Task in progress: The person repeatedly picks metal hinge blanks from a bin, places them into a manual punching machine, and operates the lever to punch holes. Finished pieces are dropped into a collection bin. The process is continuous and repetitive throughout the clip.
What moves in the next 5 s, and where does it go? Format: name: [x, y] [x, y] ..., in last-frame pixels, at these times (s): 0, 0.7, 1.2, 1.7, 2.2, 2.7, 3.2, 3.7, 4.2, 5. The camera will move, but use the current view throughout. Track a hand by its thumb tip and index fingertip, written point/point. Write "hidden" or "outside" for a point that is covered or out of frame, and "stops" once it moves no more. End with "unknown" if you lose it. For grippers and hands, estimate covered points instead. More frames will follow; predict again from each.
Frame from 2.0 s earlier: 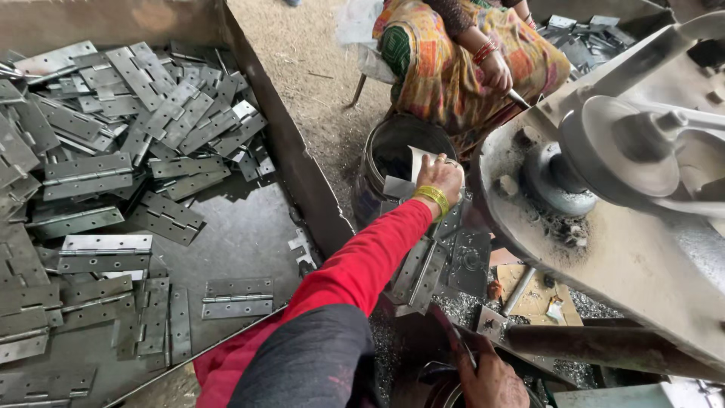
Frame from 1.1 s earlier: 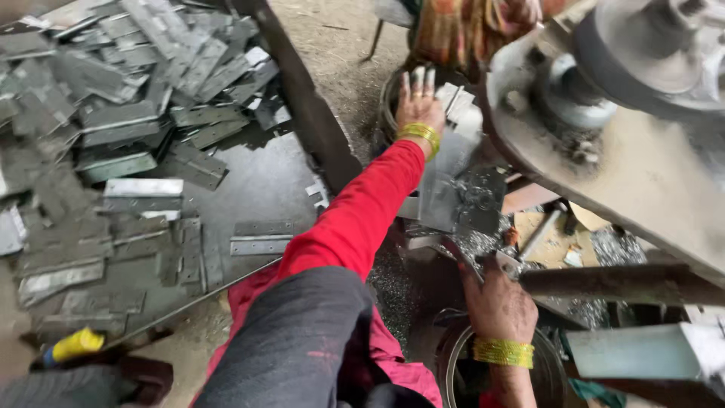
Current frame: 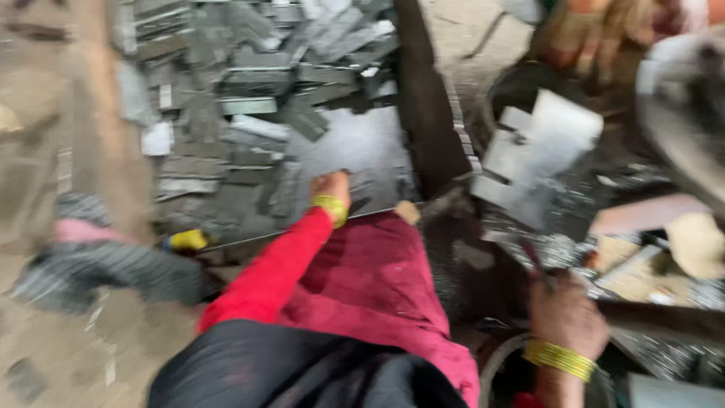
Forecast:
metal lever handle: [532, 261] [547, 287] [516, 302] [518, 294] [530, 287] [523, 290] [565, 299] [565, 299] [512, 300] [531, 282]
grey steel hinge: [353, 190] [544, 203] [546, 197] [540, 176] [560, 155] [568, 147] [542, 198] [553, 192] [543, 185] [549, 176]
left hand: [355, 194]/[351, 172] [526, 233]/[529, 210] [523, 227]/[527, 207] [500, 181]/[520, 169] [535, 181]/[537, 168] [539, 178]/[546, 161] [515, 235]/[523, 201] [549, 220]/[550, 210] [530, 208]/[530, 193] [524, 173]/[527, 168]
right hand: [533, 271]/[562, 290] [523, 293]/[553, 289] [501, 313]/[516, 318] [506, 305]/[519, 313] [511, 308]/[526, 316] [509, 309]/[521, 318] [576, 283]/[646, 274] [586, 284]/[629, 278] [506, 305]/[521, 311] [516, 301]/[529, 307]

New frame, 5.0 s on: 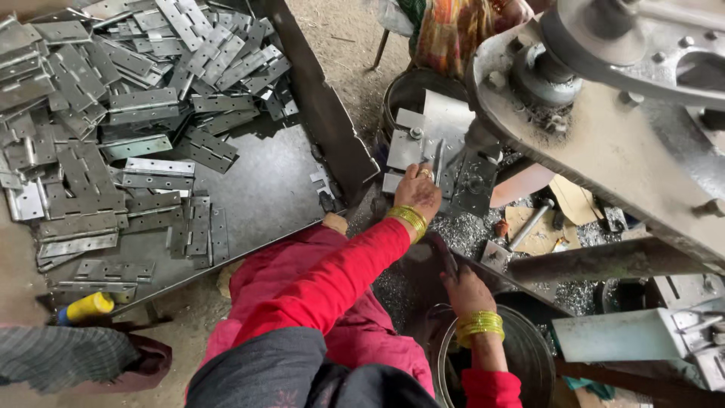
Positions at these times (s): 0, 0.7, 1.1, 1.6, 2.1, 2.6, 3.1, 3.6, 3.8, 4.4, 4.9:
metal lever handle: [446, 258] [446, 247] [441, 272] [442, 266] [438, 275] [437, 275] [445, 261] [445, 259] [445, 252] [438, 273] [439, 273]
grey steel hinge: [438, 162] [438, 164] [436, 163] [439, 163] [441, 146] [440, 145] [445, 144] [447, 139] [436, 173] [438, 163] [437, 166]
left hand: [418, 163]/[419, 159] [426, 169]/[430, 170] [426, 166]/[421, 169] [433, 190]/[434, 183] [430, 177]/[428, 163] [428, 181]/[429, 165] [428, 175]/[429, 161] [419, 174]/[425, 160] [423, 206]/[425, 188] [425, 157]/[429, 140] [418, 162]/[425, 156]
right hand: [440, 279]/[453, 282] [444, 262]/[465, 266] [432, 283]/[447, 286] [436, 283]/[452, 286] [430, 286]/[447, 288] [432, 284]/[444, 286] [440, 282]/[456, 283] [441, 275]/[459, 277] [442, 266]/[462, 270] [433, 285]/[449, 287] [436, 285]/[453, 283]

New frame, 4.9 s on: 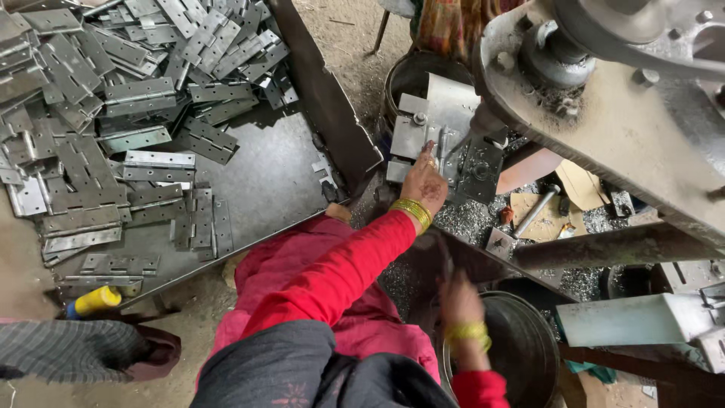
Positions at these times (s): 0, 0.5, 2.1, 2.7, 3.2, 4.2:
metal lever handle: [445, 261] [442, 267] hidden [454, 211] [451, 233] [449, 249]
grey steel hinge: [442, 153] [443, 152] [445, 97] stops
shiny steel hinge: [159, 167] [159, 167] [161, 149] [206, 184] [414, 168] [436, 165]
left hand: [424, 149]/[431, 143] [429, 155]/[436, 144] [200, 140]/[201, 134] [198, 208]/[194, 190] [375, 172]/[388, 161] [405, 170]/[408, 169]

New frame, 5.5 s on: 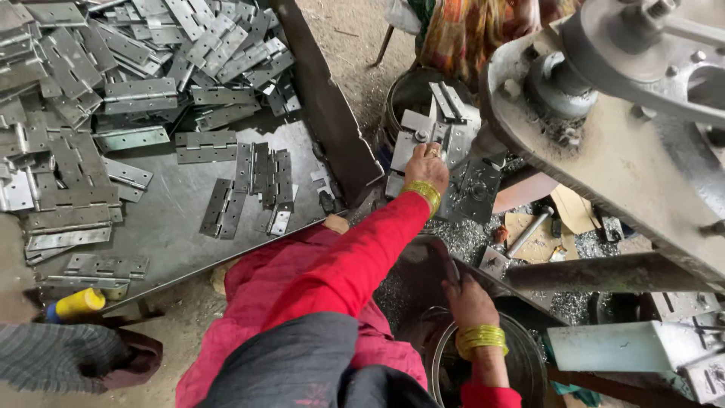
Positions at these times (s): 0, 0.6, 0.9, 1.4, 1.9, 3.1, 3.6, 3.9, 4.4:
shiny steel hinge: [446, 145] [449, 138] [455, 138] [454, 141] [456, 141] [449, 240] [460, 237] [438, 196] [439, 180]
left hand: [433, 170]/[426, 171] [437, 155]/[434, 158] [435, 168]/[431, 168] [439, 152]/[449, 135] [449, 128]/[464, 118] [428, 240]/[434, 234] [438, 247]/[440, 229] [439, 229]/[444, 211] [426, 205]/[426, 195]
right hand: [442, 284]/[455, 287] [436, 290]/[448, 295] [436, 288]/[453, 294] [482, 254]/[518, 240] [499, 245]/[526, 236] [455, 286]/[494, 264] [482, 272]/[491, 257] [447, 281]/[468, 274] [432, 289]/[443, 292]

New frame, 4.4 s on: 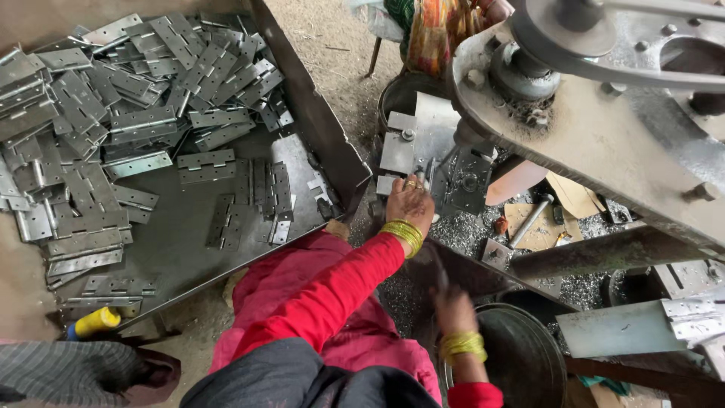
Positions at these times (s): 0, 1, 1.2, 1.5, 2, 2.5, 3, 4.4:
metal lever handle: [439, 275] [440, 280] [449, 264] [440, 277] [450, 248] stops
shiny steel hinge: [429, 178] [427, 146] [432, 134] [438, 135] [430, 129] [438, 115] stops
left hand: [419, 202]/[419, 194] [406, 144]/[421, 141] [416, 160]/[409, 156] [424, 162]/[420, 167] [429, 175]/[426, 166] [439, 107]/[437, 109] [438, 102]/[429, 96] [272, 259]/[267, 246]
right hand: [434, 286]/[446, 289] [434, 287]/[447, 291] [440, 286]/[455, 290] [429, 291]/[444, 293] [465, 250]/[487, 243] [479, 238]/[496, 234] [479, 245]/[503, 239] [476, 240]/[484, 235]

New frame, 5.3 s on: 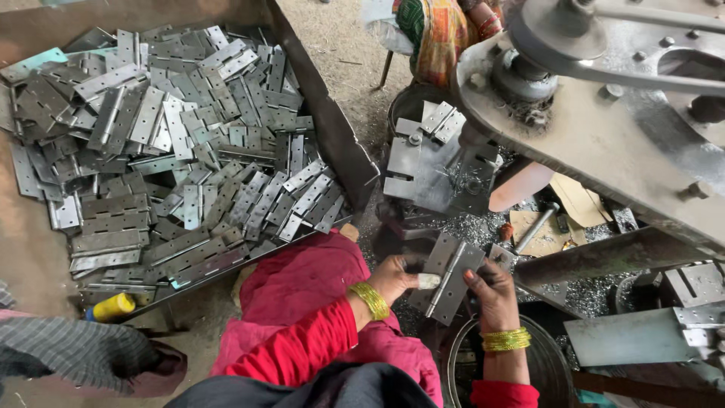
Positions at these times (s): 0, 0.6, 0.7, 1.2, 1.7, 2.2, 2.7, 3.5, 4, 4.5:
metal lever handle: [453, 246] [453, 246] [453, 246] [456, 281] [450, 264] [440, 272] [438, 278] stops
dark steel hinge: [449, 278] [455, 266] [458, 255] [384, 170] [435, 191] [435, 183] [435, 181] [435, 152] [437, 149] [444, 140]
left hand: [436, 281]/[441, 269] [452, 286]/[449, 241] [443, 280]/[467, 258] [376, 195]/[396, 177] [437, 224]/[442, 200] [426, 200]/[425, 187] [429, 201]/[429, 187] [423, 166]/[422, 149] [433, 173]/[427, 161] [438, 150]/[438, 134]
right hand: [469, 273]/[468, 258] [464, 265]/[465, 248] [472, 263]/[469, 249] [479, 263]/[476, 256] [455, 272]/[467, 267] [438, 284]/[452, 284] [437, 290]/[452, 288] [445, 284]/[459, 289] [440, 292]/[455, 294] [435, 290]/[449, 295]

